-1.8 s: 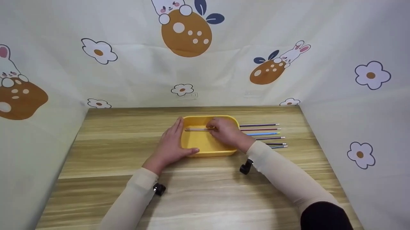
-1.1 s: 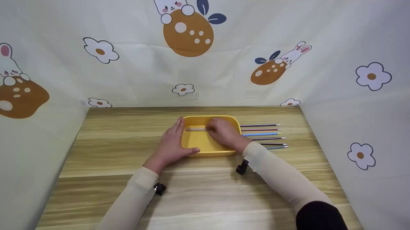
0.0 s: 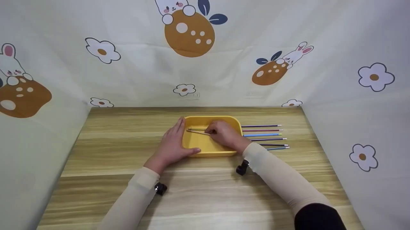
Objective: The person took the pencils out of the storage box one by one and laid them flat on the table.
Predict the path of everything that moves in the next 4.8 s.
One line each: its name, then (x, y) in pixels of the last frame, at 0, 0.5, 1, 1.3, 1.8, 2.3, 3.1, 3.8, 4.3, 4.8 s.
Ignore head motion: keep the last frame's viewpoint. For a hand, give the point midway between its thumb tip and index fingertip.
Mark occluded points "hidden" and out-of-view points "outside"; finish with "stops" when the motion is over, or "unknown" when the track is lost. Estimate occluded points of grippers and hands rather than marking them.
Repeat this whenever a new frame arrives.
yellow pencil: (208, 134) (209, 135) (208, 135) (210, 135) (220, 136) (233, 136) (256, 140) (269, 144) (274, 147) (273, 152)
right hand: (206, 136) (206, 138) (206, 138) (210, 138) (220, 138) (233, 139) (256, 142) (269, 145) (273, 149) (270, 154)

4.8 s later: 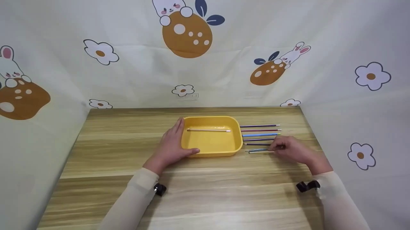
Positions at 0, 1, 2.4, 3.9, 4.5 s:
right hand: (269, 154) (266, 156) (231, 130) (209, 134) (209, 135)

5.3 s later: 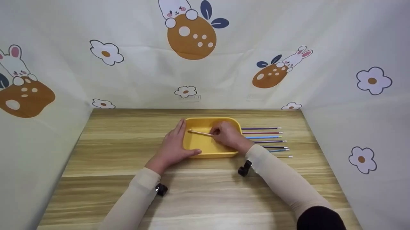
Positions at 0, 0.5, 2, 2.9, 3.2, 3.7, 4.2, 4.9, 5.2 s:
pale pink pencil: (210, 135) (210, 134) (230, 139) (251, 146) (257, 147) (265, 147) (270, 150) (272, 156) (273, 159)
right hand: (210, 139) (213, 137) (233, 141) (254, 148) (259, 149) (267, 149) (271, 152) (274, 158) (274, 160)

